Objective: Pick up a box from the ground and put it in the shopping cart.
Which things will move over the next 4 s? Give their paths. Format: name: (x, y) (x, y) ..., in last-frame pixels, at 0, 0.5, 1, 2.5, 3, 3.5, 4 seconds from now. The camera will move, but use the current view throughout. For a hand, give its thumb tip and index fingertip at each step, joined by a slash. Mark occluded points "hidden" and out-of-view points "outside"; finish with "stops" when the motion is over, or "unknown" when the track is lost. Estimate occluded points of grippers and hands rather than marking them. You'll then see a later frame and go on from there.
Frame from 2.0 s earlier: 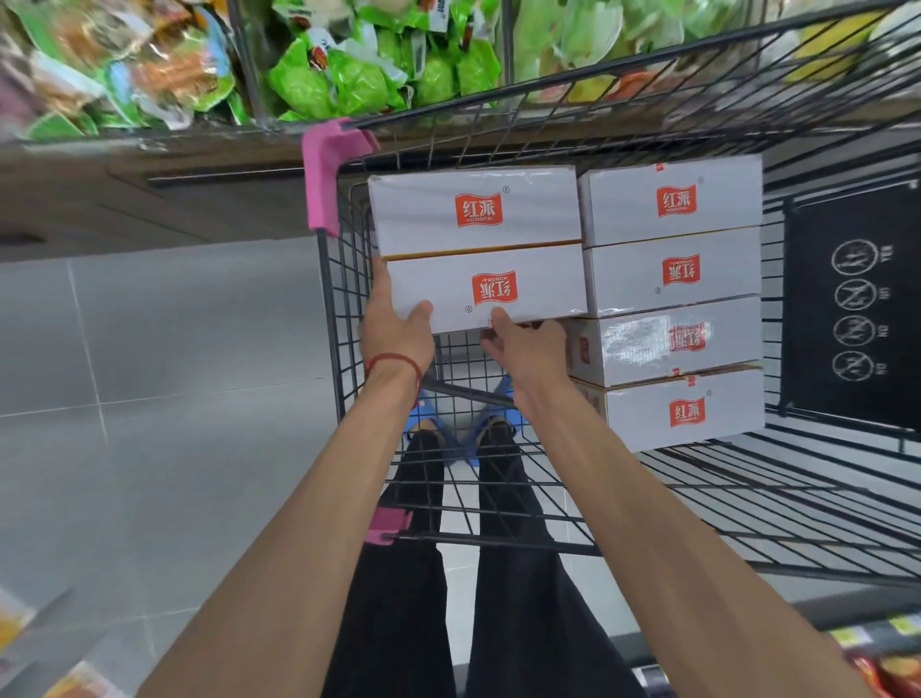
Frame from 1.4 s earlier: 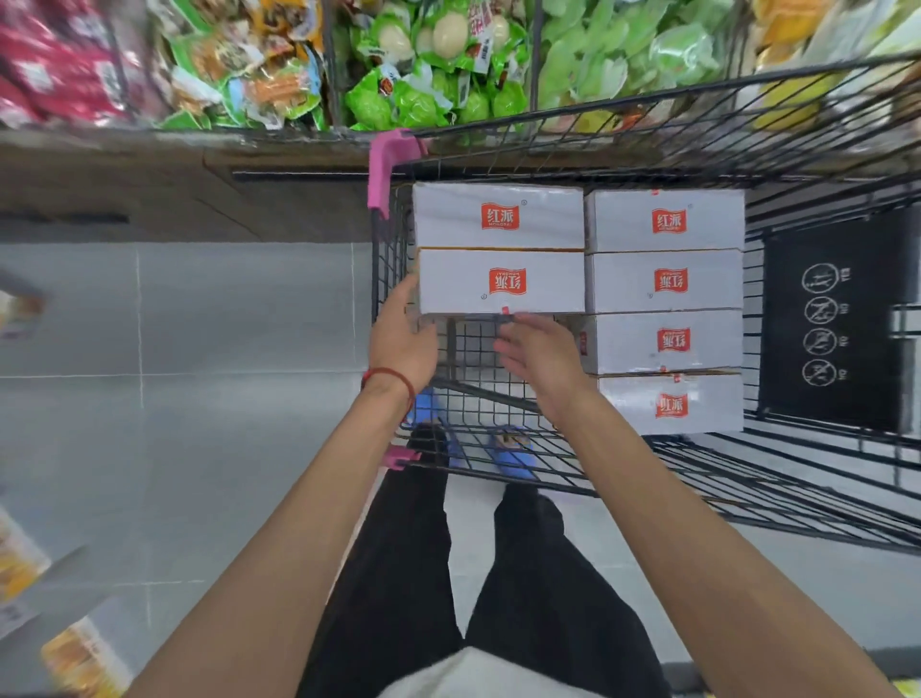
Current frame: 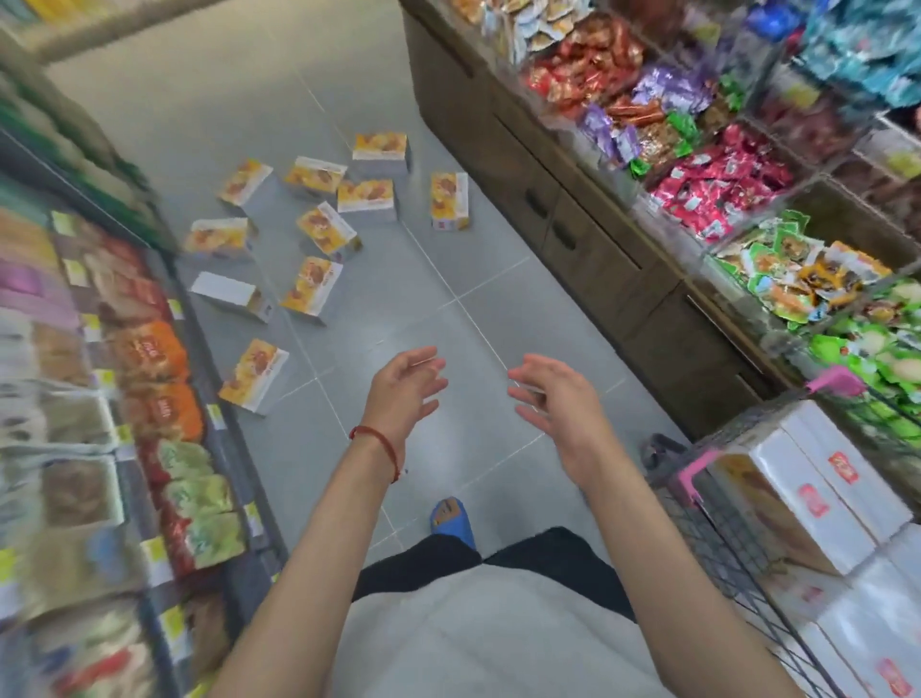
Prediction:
left hand: (435, 365)/(439, 352) (302, 253)/(308, 248) (222, 156)/(226, 155) (260, 265)/(258, 260) (277, 294)/(292, 308) (278, 289)/(279, 297) (283, 291)/(275, 303)
right hand: (525, 372)/(520, 360) (383, 246)/(377, 242) (284, 145)/(283, 147) (283, 224)/(291, 228) (299, 259)/(311, 263) stops

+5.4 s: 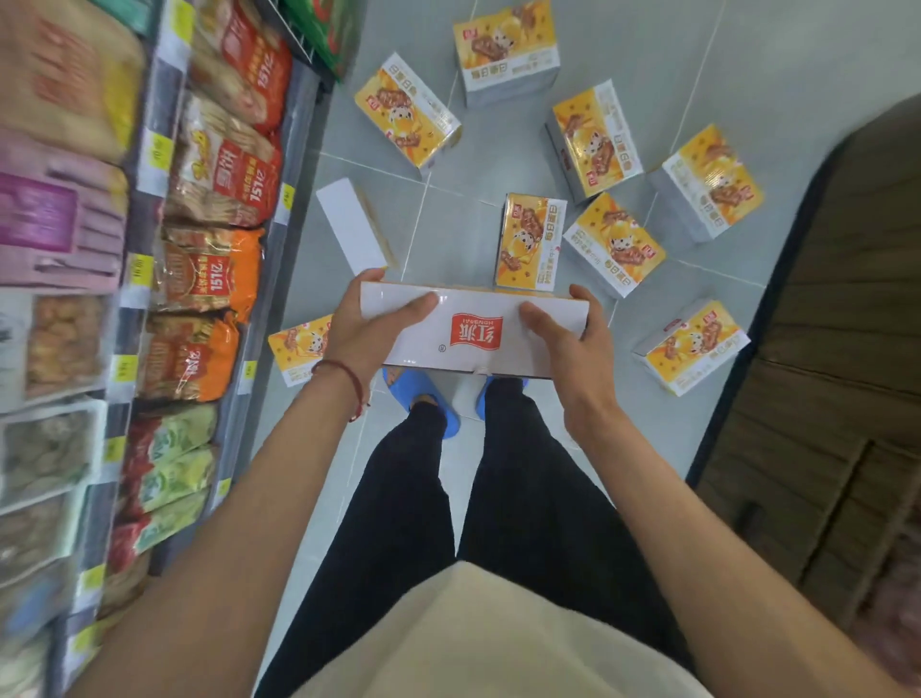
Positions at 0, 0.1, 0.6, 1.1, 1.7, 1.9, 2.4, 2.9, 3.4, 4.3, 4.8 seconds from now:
yellow and white snack box: (475, 330) (477, 334) (448, 396) (416, 567) outside outside outside outside outside outside outside
left hand: (430, 294)/(390, 271) (431, 295)/(387, 271) (405, 338)/(378, 287) (419, 505)/(422, 424) outside outside outside outside outside outside outside
right hand: (527, 306)/(565, 287) (534, 309)/(575, 292) (518, 400)/(583, 390) (468, 640)/(516, 608) outside outside outside outside outside outside outside

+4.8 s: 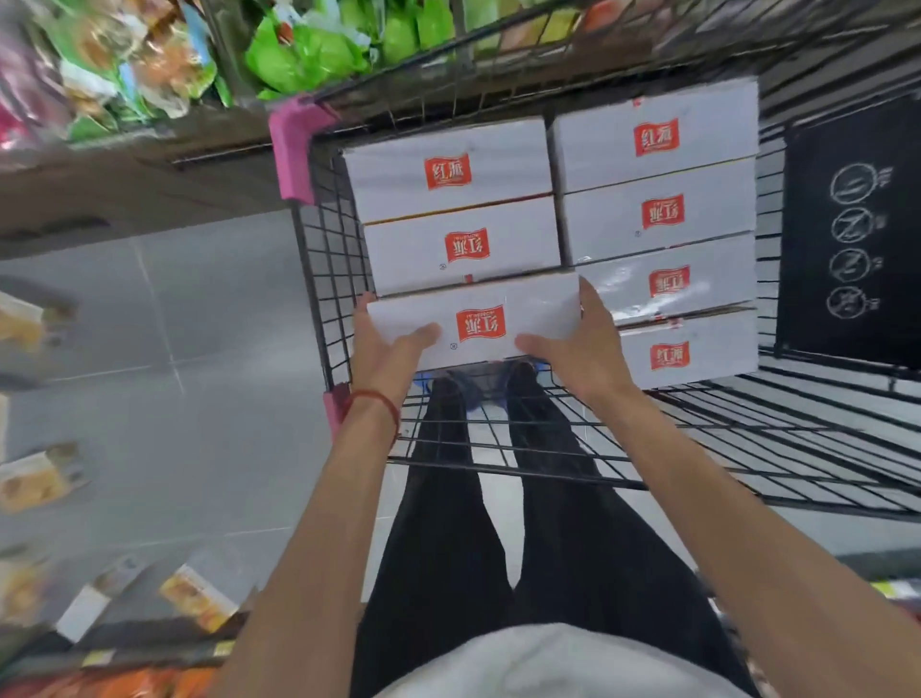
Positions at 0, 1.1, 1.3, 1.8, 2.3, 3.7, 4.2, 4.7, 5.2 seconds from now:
left hand: (436, 331)/(385, 296) (439, 305)/(395, 283) (435, 314)/(397, 292) (388, 394)/(365, 363) (381, 594)/(362, 569) outside outside outside outside
right hand: (514, 339)/(554, 285) (511, 337)/(530, 297) (497, 352)/(525, 301) (438, 388)/(439, 356) (394, 562)/(376, 524) outside outside outside outside/(49, 691)

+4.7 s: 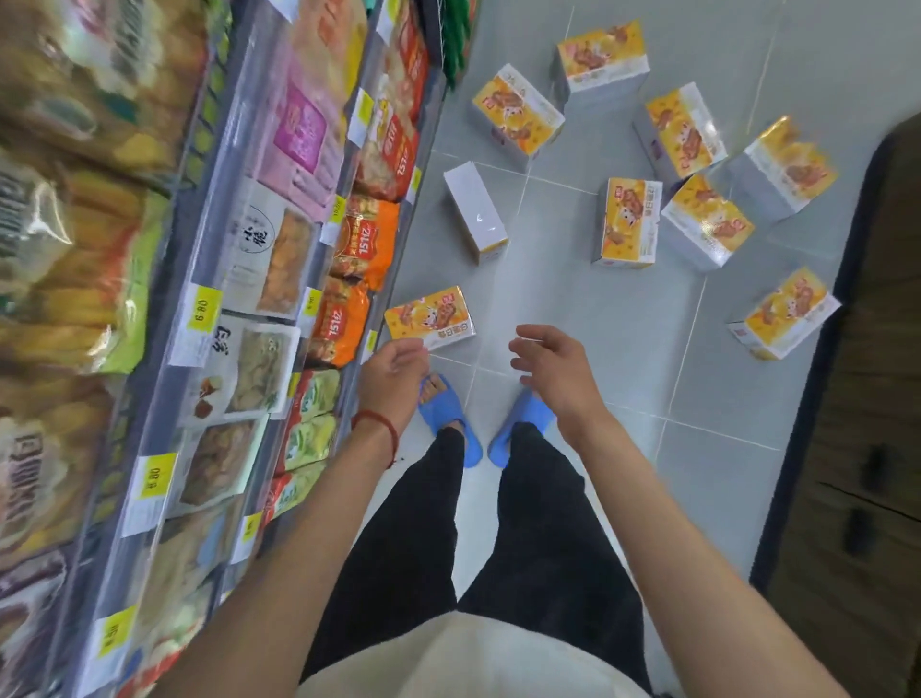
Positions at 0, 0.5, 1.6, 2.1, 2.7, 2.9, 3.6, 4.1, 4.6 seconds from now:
yellow and white snack box: (430, 319) (430, 319) (437, 323) (454, 318) (461, 328) (473, 323) (562, 297) (602, 389) (668, 623)
left hand: (424, 359)/(426, 345) (418, 325)/(420, 320) (409, 301)/(395, 320) (429, 317)/(412, 326) (445, 318)/(421, 308) (454, 314)/(430, 298) (541, 273)/(510, 241) (610, 355)/(582, 288) (716, 619)/(727, 521)
right hand: (519, 346)/(514, 332) (481, 306)/(477, 302) (448, 290)/(460, 294) (470, 317)/(492, 300) (474, 330)/(491, 306) (485, 321)/(508, 300) (593, 308)/(640, 281) (625, 430)/(689, 432) outside

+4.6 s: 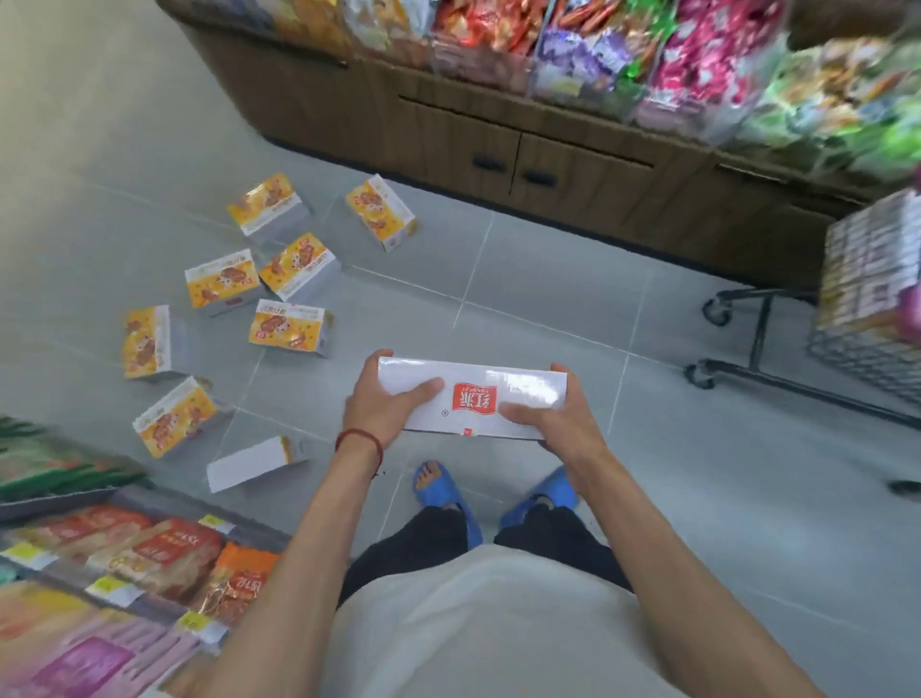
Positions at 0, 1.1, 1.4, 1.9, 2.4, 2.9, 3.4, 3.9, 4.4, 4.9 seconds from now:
yellow and white snack box: (472, 397) outside outside outside outside outside outside outside outside outside
left hand: (441, 379)/(395, 353) outside outside outside outside outside outside/(903, 324) (913, 323)/(874, 323) outside outside
right hand: (500, 410)/(541, 369) outside outside outside outside outside outside outside outside outside

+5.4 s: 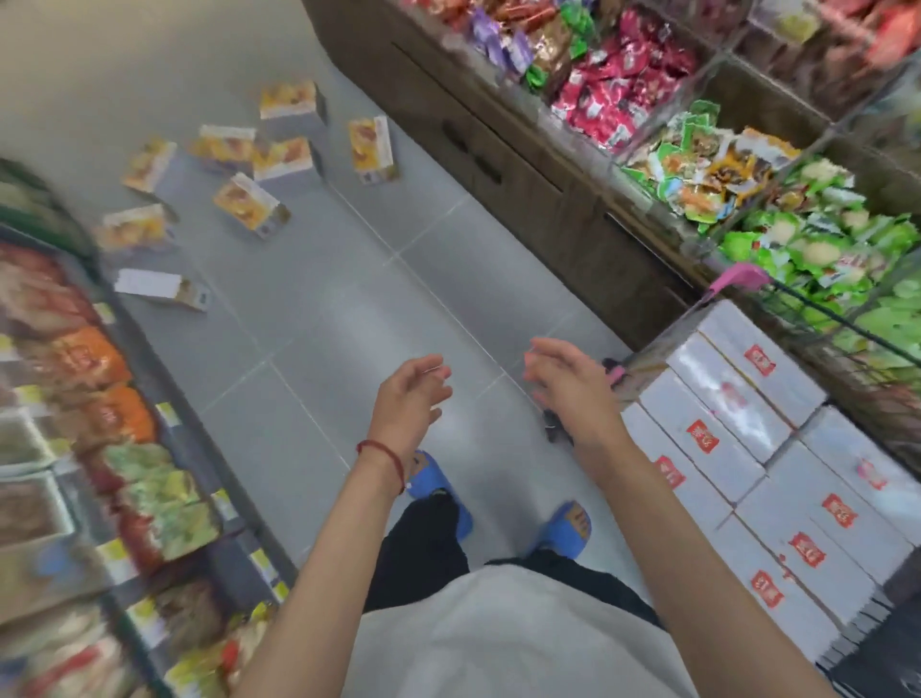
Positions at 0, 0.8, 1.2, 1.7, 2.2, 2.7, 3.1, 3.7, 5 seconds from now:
left hand: (438, 375)/(446, 362) (144, 194)/(151, 182) (94, 119)/(98, 110) (28, 82)/(36, 79) (62, 66)/(69, 69) (97, 81)/(107, 88) (143, 127)/(139, 119) (231, 188)/(223, 191) (228, 159)/(231, 176)
right hand: (528, 363)/(526, 345) (221, 154)/(226, 152) (157, 76)/(157, 76) (98, 45)/(104, 51) (112, 24)/(120, 33) (131, 43)/(128, 40) (177, 113)/(180, 113) (250, 202)/(264, 210) (261, 177)/(277, 190)

